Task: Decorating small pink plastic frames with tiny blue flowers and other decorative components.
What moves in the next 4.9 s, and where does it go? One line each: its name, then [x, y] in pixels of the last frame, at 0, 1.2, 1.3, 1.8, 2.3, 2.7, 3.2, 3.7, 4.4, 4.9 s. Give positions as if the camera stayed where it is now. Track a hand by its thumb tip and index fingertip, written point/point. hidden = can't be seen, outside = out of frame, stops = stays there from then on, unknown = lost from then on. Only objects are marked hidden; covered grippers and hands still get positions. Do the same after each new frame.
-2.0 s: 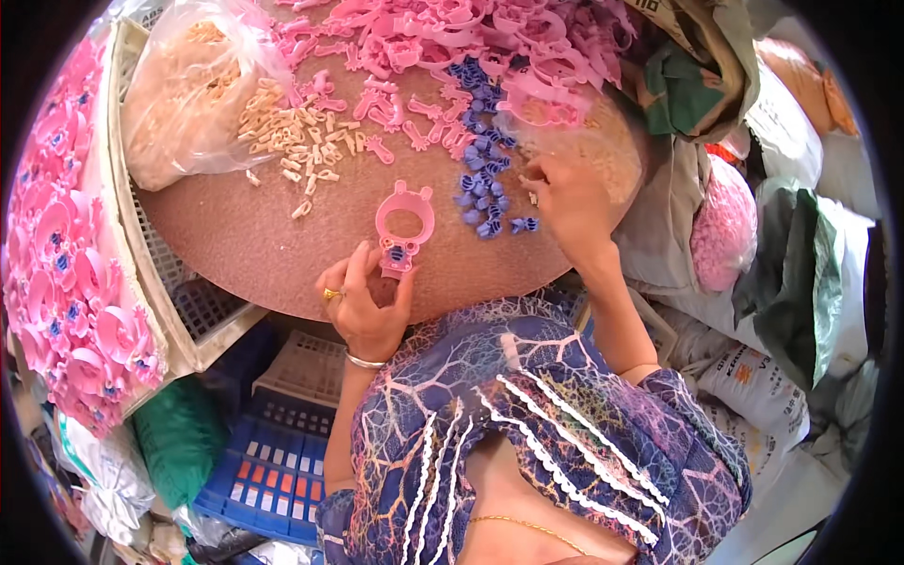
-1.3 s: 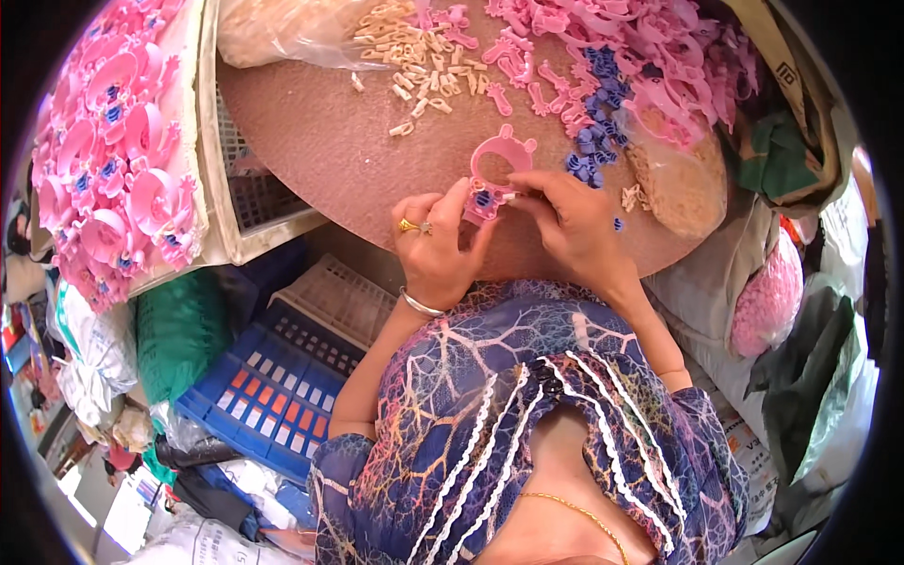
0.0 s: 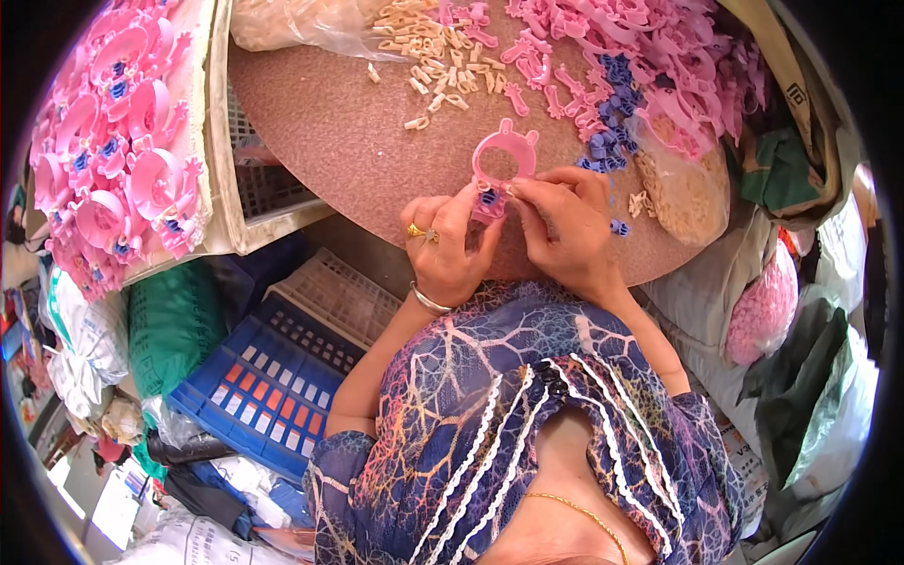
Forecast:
pink animal-shaped plastic frame: [501, 168] [505, 171] [505, 173] [502, 174] [509, 178] [518, 171] [513, 161] [508, 165] [512, 158] [421, 243]
small blue plastic insert: [489, 198] [491, 205] [491, 205] [489, 203] [489, 206] [489, 200] [490, 194] [490, 187] [442, 239] [411, 274]
left hand: [495, 215]/[473, 187] [497, 219]/[483, 203] [497, 221]/[482, 205] [498, 222]/[473, 200] [502, 227]/[475, 201] [496, 215]/[495, 184] [491, 216]/[510, 182] [490, 208]/[474, 169] [498, 213]/[515, 176] [391, 266]/[404, 245]
right hand: [520, 202]/[520, 184] [511, 209]/[519, 174] [511, 209]/[506, 177] [510, 205]/[554, 128] [500, 213]/[527, 125] [526, 186]/[539, 136] [588, 154]/[594, 124] [585, 100]/[590, 88] [568, 149]/[561, 131] [572, 153]/[564, 140]

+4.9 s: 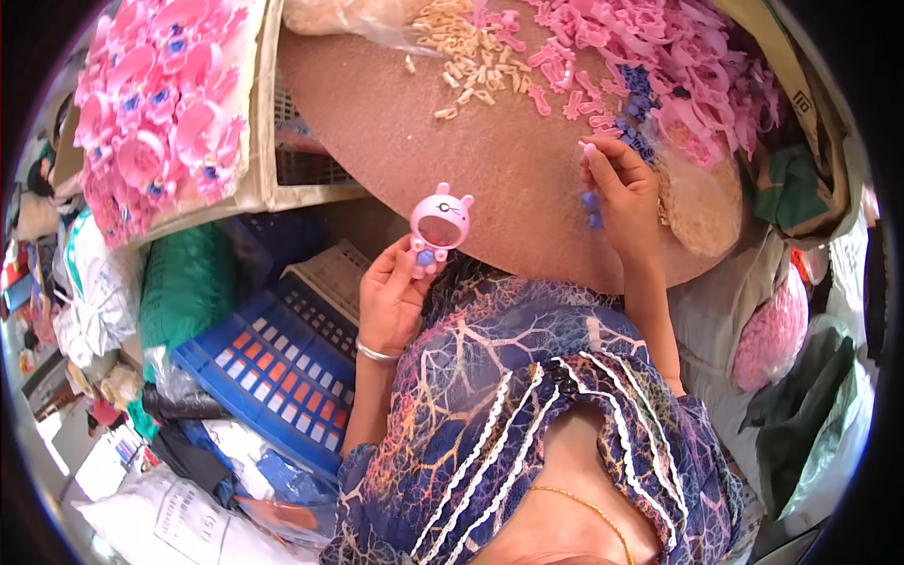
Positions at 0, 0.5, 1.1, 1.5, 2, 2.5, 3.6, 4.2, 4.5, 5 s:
pink animal-shaped plastic frame: [438, 230] [475, 231] [460, 212] [458, 225] [485, 230] [506, 230] [523, 229] [522, 225] [521, 225] [526, 219]
small blue plastic insert: [425, 258] [466, 252] [451, 234] [449, 247] [472, 244] [491, 248] [511, 247] [506, 245] [506, 243] [512, 236]
small pink plastic piece: [586, 148] [536, 186] [524, 210] [525, 207] [526, 204] [527, 200] [530, 249] hidden hidden hidden
small pink plastic piece: hidden hidden hidden hidden hidden hidden hidden hidden [572, 79] [556, 163]
left hand: [407, 248]/[421, 230] [445, 248]/[459, 256] [434, 225]/[446, 235] [425, 228]/[431, 219] [433, 233]/[444, 235] [479, 250]/[464, 249] [516, 254]/[498, 221] [510, 250]/[489, 221] [511, 246]/[492, 219] [524, 240]/[495, 211]
right hand: [587, 153]/[580, 141] [539, 188]/[531, 178] [528, 216]/[519, 201] [482, 232]/[476, 218] [514, 221]/[510, 210] [532, 207]/[529, 192] [537, 252]/[548, 241] [582, 135]/[584, 113] [578, 87]/[581, 75] [569, 171]/[550, 157]

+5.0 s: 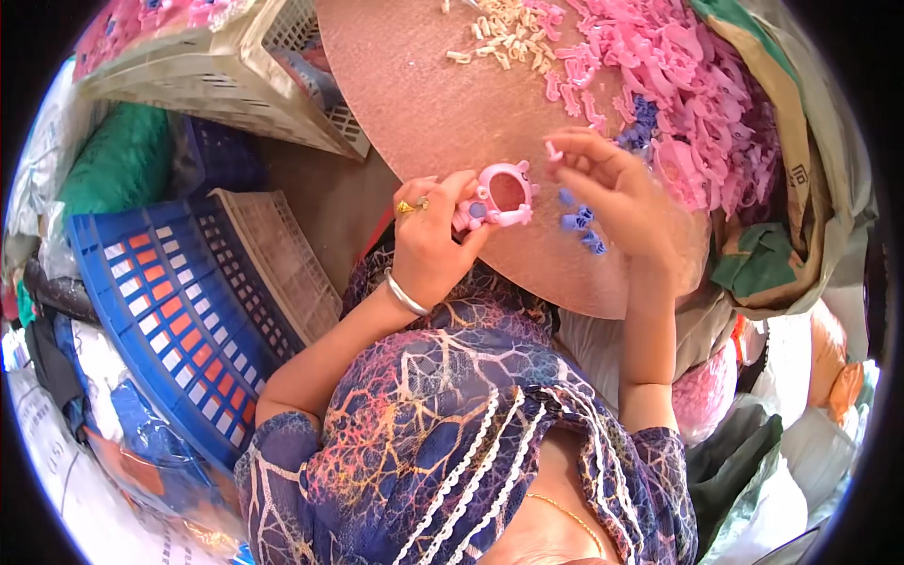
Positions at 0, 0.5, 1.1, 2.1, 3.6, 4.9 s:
pink animal-shaped plastic frame: [499, 198] [498, 194] [498, 207] [479, 135] outside [504, 110]
small blue plastic insert: [477, 210] [482, 215] [481, 213] [459, 167] outside hidden
small pink plastic piece: [552, 151] [514, 221] [511, 218] hidden hidden hidden
left hand: [486, 222]/[473, 174] [486, 226]/[476, 177] [489, 225]/[482, 178] [440, 146]/[442, 130] outside [185, 18]/[157, 13]
right hand: [563, 163]/[548, 144] [509, 210]/[503, 195] [505, 190]/[497, 171] [591, 148]/[595, 128] [592, 155]/[590, 127] [520, 244]/[532, 210]

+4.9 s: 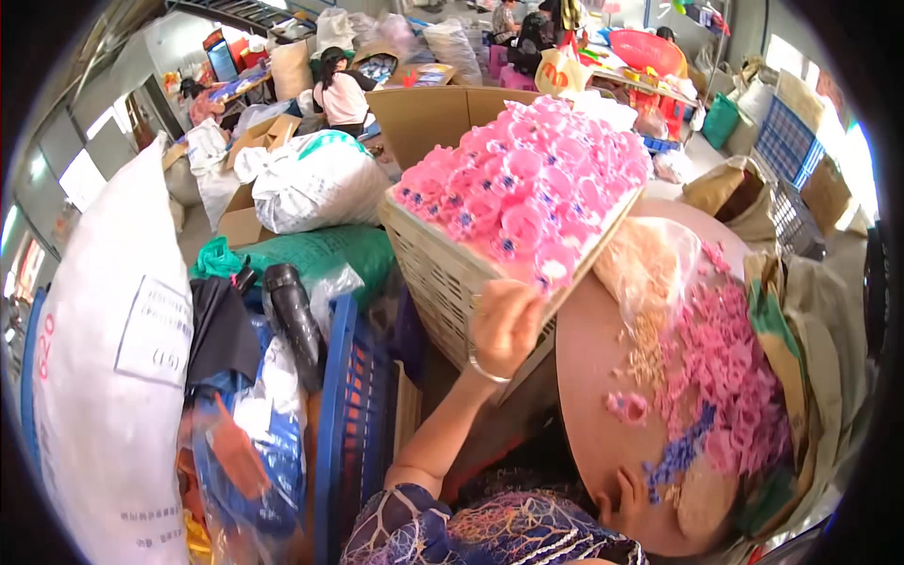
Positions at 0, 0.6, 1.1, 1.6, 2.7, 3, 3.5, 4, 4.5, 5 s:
pink animal-shaped plastic frame: [629, 408] [629, 408] [629, 408] [630, 388] [616, 382] [629, 410] [645, 429] [646, 441] [640, 437] [635, 427]
small blue plastic insert: hidden hidden [622, 404] hidden [628, 415] [615, 433] [635, 450] [640, 465] stops
left hand: [539, 296]/[537, 286] [443, 294]/[432, 283] [598, 416]/[605, 391] [616, 393]/[627, 363] [596, 374]/[607, 374] [608, 405]/[618, 406] [624, 426]/[639, 420] [625, 447]/[639, 437] [623, 441]/[632, 432] [617, 436]/[628, 419]
right hand: [603, 498]/[620, 475] [603, 509]/[618, 490] [600, 488]/[605, 483] [609, 471]/[613, 462] [627, 417]/[628, 402] [616, 436]/[622, 411] [632, 452]/[669, 427] [631, 472]/[640, 470] [642, 465]/[646, 458] [633, 466]/[639, 461]

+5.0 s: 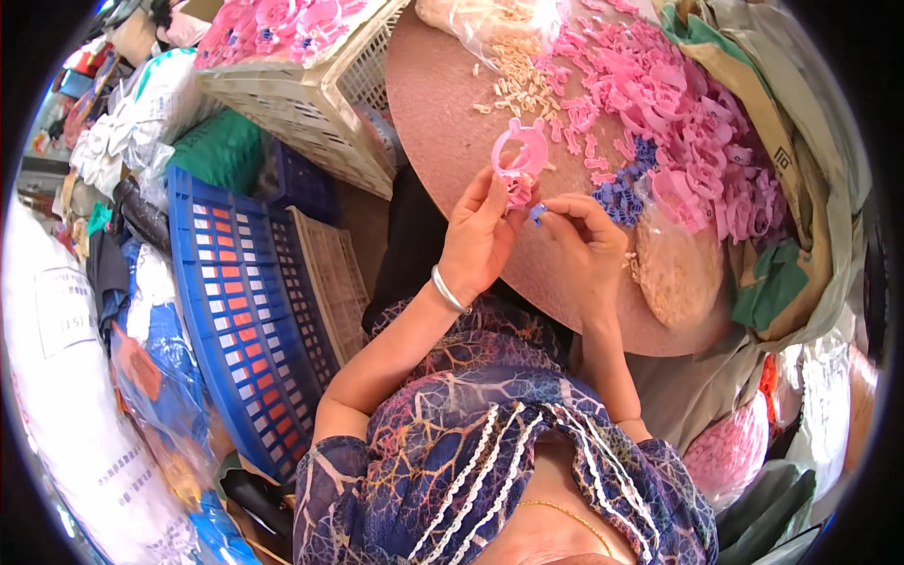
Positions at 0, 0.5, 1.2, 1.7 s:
pink animal-shaped plastic frame: [520, 160] [544, 176] [528, 168] [526, 168]
small blue plastic insert: [538, 213] [530, 196] [517, 193] [521, 194]
left hand: [496, 176]/[514, 155] [514, 183]/[540, 168] [498, 185]/[520, 164] [504, 189]/[513, 165]
right hand: [542, 217]/[546, 207] [537, 204]/[558, 195] [530, 195]/[539, 191] [537, 202]/[542, 190]

